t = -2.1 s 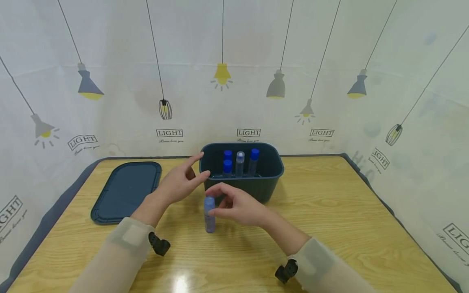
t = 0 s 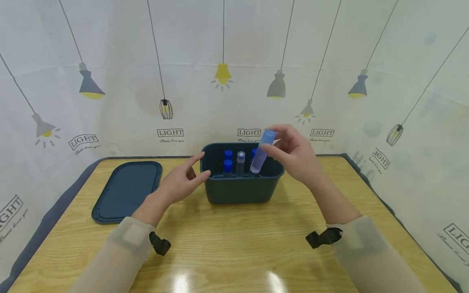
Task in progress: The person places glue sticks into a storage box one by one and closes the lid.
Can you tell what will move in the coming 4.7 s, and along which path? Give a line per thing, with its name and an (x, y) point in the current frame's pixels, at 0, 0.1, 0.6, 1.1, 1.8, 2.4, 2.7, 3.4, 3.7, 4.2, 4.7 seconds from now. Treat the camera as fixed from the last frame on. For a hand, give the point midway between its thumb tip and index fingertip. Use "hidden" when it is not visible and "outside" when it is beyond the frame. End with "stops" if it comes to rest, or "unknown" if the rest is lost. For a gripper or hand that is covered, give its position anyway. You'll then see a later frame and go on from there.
glue stick with light blue cap: (262, 151) (264, 151) (259, 157) (251, 162) (243, 168) stops
right hand: (264, 140) (265, 139) (258, 146) (248, 152) (242, 160) (242, 166) (242, 165) (242, 164) (242, 163) (243, 159) (264, 151)

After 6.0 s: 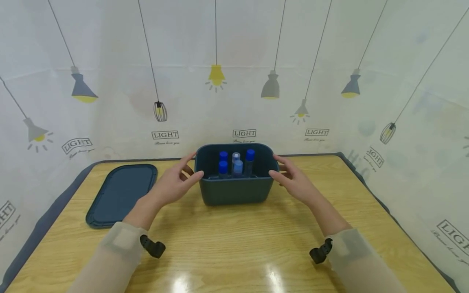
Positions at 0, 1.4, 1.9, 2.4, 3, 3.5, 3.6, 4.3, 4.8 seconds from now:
dark blue storage box lid: (122, 195) (122, 195) (122, 195) (124, 195) (120, 195) (121, 190) (122, 189) (128, 182) (147, 175)
left hand: (202, 162) (106, 193) (103, 205) (102, 204) (94, 202) (96, 195) (97, 193) (106, 177) (123, 162)

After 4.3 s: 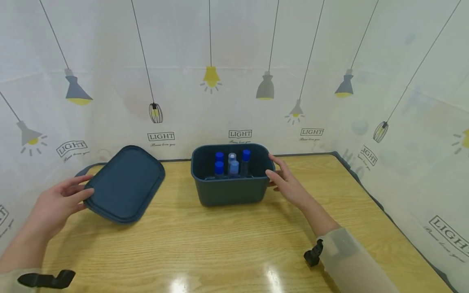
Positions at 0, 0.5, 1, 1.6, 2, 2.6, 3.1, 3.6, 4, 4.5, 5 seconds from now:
dark blue storage box lid: (124, 184) (143, 177) (165, 151) (194, 137) (206, 131) (224, 134) (230, 138) (231, 147) (231, 153) (232, 158) (232, 160)
left hand: (101, 179) (119, 164) (139, 143) (169, 128) (180, 124) (199, 129) (206, 139) (209, 151) (209, 166) (209, 175) (208, 177)
right hand: (268, 162) (268, 162) (268, 161) (268, 162) (268, 162) (268, 145) (265, 137) (265, 149) (266, 160) (265, 169) (265, 172)

